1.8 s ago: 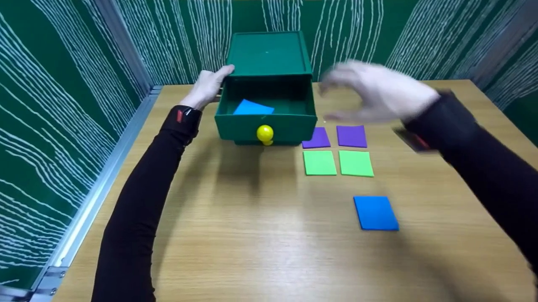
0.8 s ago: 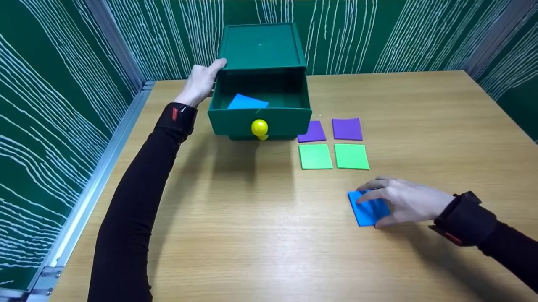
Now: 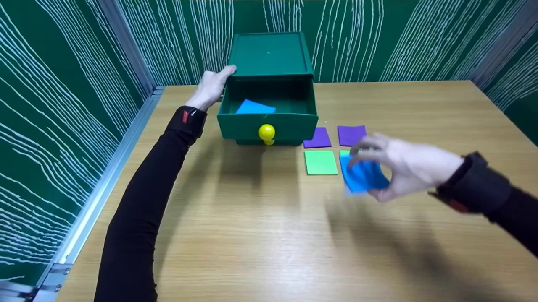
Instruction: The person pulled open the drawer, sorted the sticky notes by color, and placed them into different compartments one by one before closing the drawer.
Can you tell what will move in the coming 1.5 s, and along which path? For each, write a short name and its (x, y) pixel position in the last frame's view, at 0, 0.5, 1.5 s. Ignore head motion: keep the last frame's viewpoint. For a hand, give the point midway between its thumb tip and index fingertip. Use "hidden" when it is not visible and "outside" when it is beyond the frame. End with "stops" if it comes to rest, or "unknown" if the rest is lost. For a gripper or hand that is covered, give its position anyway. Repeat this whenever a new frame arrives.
blue sticky note pad: (363, 174) (337, 114) (280, 85)
right hand: (370, 180) (346, 120) (289, 90)

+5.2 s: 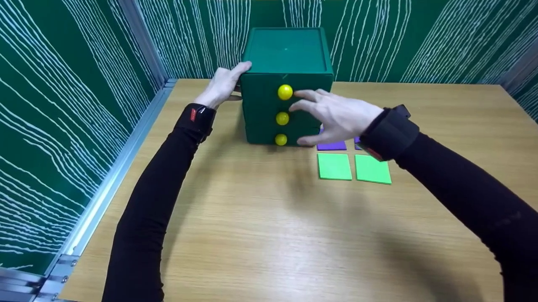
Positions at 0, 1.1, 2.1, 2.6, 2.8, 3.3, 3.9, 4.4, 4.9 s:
green drawer with yellow knob: (283, 116) (283, 116) (282, 139) stops
green sticky note pad: (335, 166) (335, 166) (335, 166) (335, 166) (335, 166) (336, 168) (339, 181) (338, 186) (328, 156)
left hand: (262, 72) (250, 90) (255, 97) (255, 100) (255, 108) (253, 102) stops
right hand: (306, 127) (295, 131) (299, 165) (303, 175) (320, 193) (345, 168) (347, 184) (350, 187) (340, 159)

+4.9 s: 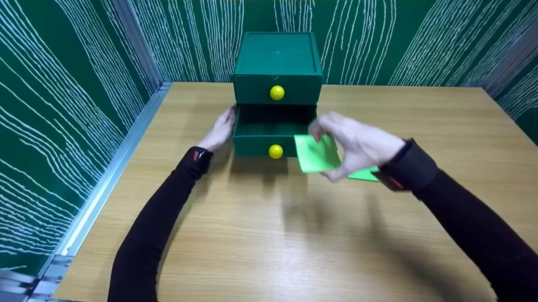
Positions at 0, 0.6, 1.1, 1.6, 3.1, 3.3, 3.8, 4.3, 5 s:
green sticky note pad: (317, 154) (270, 116) (262, 116) (257, 116) (271, 129) stops
green sticky note pad: (364, 174) (364, 174) (364, 174) (364, 174) (364, 174) (363, 163) (363, 159) (334, 116) (298, 114)
right hand: (330, 156) (283, 120) (275, 120) (269, 120) (371, 164) (372, 175) (375, 167) (347, 129) (315, 125)

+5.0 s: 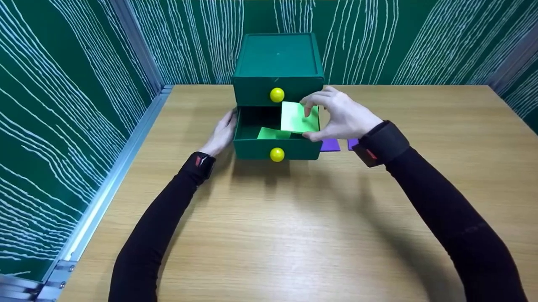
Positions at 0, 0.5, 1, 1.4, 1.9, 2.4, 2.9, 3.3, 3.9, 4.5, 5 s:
green drawer with yellow knob: (277, 145) (277, 145) (277, 145) (277, 145) (277, 145) (277, 133) (277, 120) stops
green drawer with yellow knob: hidden hidden hidden hidden hidden hidden (276, 140) (276, 140) (276, 139) (275, 152) (274, 166)
green sticky note pad: (299, 118) (293, 123) (296, 131) (296, 131) (296, 131) (296, 131) hidden hidden hidden hidden hidden
right hand: (318, 126) (311, 129) (337, 129) (343, 150) (316, 182) (311, 169) (311, 152) (306, 150) (287, 149) (288, 164) (288, 182)

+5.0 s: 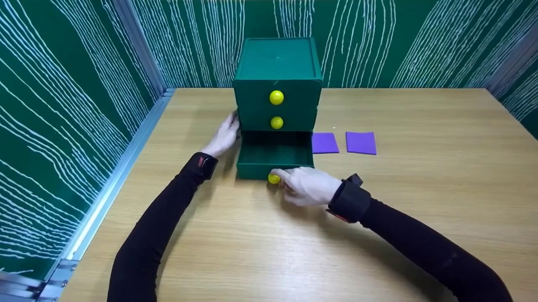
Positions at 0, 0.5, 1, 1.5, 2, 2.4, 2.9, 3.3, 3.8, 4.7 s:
green drawer with yellow knob: (275, 167) (272, 177) stops
purple sticky note pad: (324, 143) (324, 143) (324, 143) (324, 142) (327, 152) (332, 155) (323, 147) (273, 150) (256, 155) (259, 171)
right hand: (288, 183) (286, 198) (329, 202) (334, 143) (335, 151) (344, 153) (338, 151) (287, 155) (268, 157) (357, 128)

